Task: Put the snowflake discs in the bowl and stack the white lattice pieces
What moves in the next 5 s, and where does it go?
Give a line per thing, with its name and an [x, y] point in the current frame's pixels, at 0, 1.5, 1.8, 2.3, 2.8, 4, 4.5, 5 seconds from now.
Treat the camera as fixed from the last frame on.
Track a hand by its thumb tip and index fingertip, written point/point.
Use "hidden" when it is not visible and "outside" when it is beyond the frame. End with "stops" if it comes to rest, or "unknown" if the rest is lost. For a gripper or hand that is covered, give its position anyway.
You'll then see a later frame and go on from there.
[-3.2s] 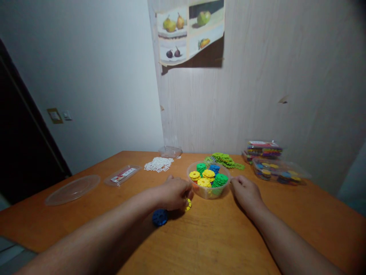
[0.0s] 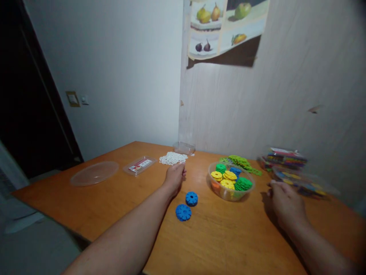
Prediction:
blue snowflake disc: [192, 198] [193, 198] [198, 193] [232, 180] [225, 182] stops
blue snowflake disc: hidden hidden [192, 198] [192, 198] [192, 198] [192, 198] [205, 180] [237, 167]
left hand: [186, 162]/[185, 170] [190, 163]/[192, 174] stops
right hand: [272, 183]/[268, 187] [191, 202]/[194, 196] [199, 197]/[199, 186] [230, 182]/[233, 177] [233, 177]/[234, 175] [191, 202]/[195, 195] [203, 184]/[205, 177] [233, 168]/[237, 168]

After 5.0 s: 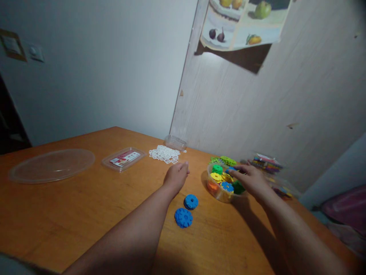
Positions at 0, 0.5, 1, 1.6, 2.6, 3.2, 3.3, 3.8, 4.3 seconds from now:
blue snowflake disc: [191, 201] [191, 201] [191, 201] [199, 193] [218, 168] stops
light blue snowflake disc: hidden hidden hidden [191, 202] [191, 202] [191, 201] [192, 201] [240, 174] [241, 183]
right hand: [229, 170]/[231, 170] [231, 172]/[230, 177] [190, 205]/[193, 200] [199, 195]/[199, 189] [219, 170]/[220, 175] [193, 208]/[192, 204] [194, 207]/[192, 202] [241, 176]/[241, 174] [247, 175]/[246, 178]

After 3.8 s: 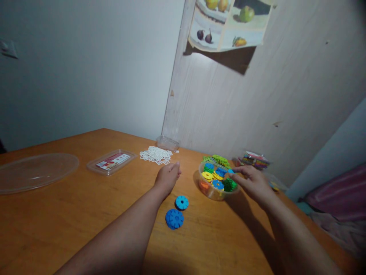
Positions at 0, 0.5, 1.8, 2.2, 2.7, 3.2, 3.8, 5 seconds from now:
light blue snowflake disc: [230, 172] [231, 180] stops
light blue snowflake disc: [182, 202] [182, 202] [219, 168] [222, 171] stops
right hand: [231, 174]/[232, 172] [236, 173]/[236, 175] [218, 173]/[217, 169] [224, 166]/[225, 170] [233, 170]/[232, 174] [233, 188]/[226, 189] [210, 200]/[205, 202] [183, 208]/[181, 202]

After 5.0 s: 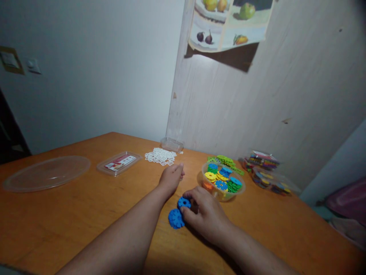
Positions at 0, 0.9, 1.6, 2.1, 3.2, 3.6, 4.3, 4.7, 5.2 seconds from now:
blue snowflake disc: [184, 203] [211, 175] stops
blue snowflake disc: hidden [184, 205] [184, 204] [186, 200] [239, 167] [235, 179] [225, 172] stops
right hand: [186, 208]/[184, 202] [218, 171]/[219, 173] [188, 212]/[185, 204] [190, 208]/[187, 205] [245, 166]/[245, 168] [239, 173]/[243, 179] [230, 175]/[236, 186] [186, 206]/[187, 206] [183, 208]/[185, 202]

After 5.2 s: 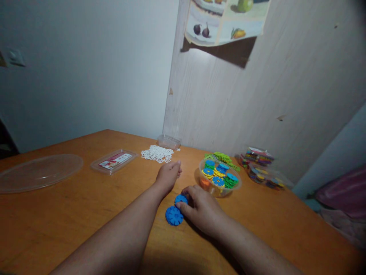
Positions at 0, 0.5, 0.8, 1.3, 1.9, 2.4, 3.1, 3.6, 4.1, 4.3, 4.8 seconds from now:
blue snowflake disc: [181, 201] [181, 200] [180, 200] [181, 200] [215, 173] [222, 168] [222, 168] hidden hidden hidden hidden
blue snowflake disc: hidden hidden hidden hidden [184, 208] [184, 208] [186, 203] [219, 174] [222, 168] stops
right hand: [180, 204]/[182, 199] [181, 202]/[182, 198] [181, 203]/[181, 198] [185, 203]/[183, 199] [217, 170]/[216, 170] [226, 169]/[225, 170] [183, 206]/[190, 205] [219, 172]/[223, 180] [231, 172]/[238, 181] [226, 170]/[235, 182] [179, 203]/[182, 198]

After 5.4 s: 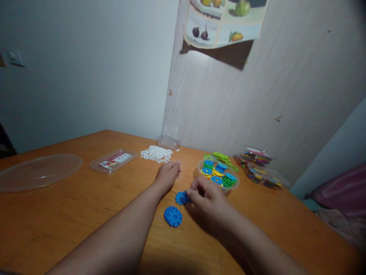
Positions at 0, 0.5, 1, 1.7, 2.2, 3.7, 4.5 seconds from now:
blue snowflake disc: [188, 196] [227, 177] [231, 177] [231, 177] hidden hidden hidden
blue snowflake disc: [173, 216] [173, 216] [173, 216] [178, 207] [226, 175] hidden hidden
blue snowflake disc: hidden hidden hidden [171, 215] [171, 215] [210, 176] [227, 180]
right hand: [190, 190]/[194, 194] [229, 170]/[234, 176] [202, 185]/[209, 194] [179, 209]/[176, 208] [227, 168]/[227, 172] [213, 172]/[216, 180] [230, 172]/[235, 180]

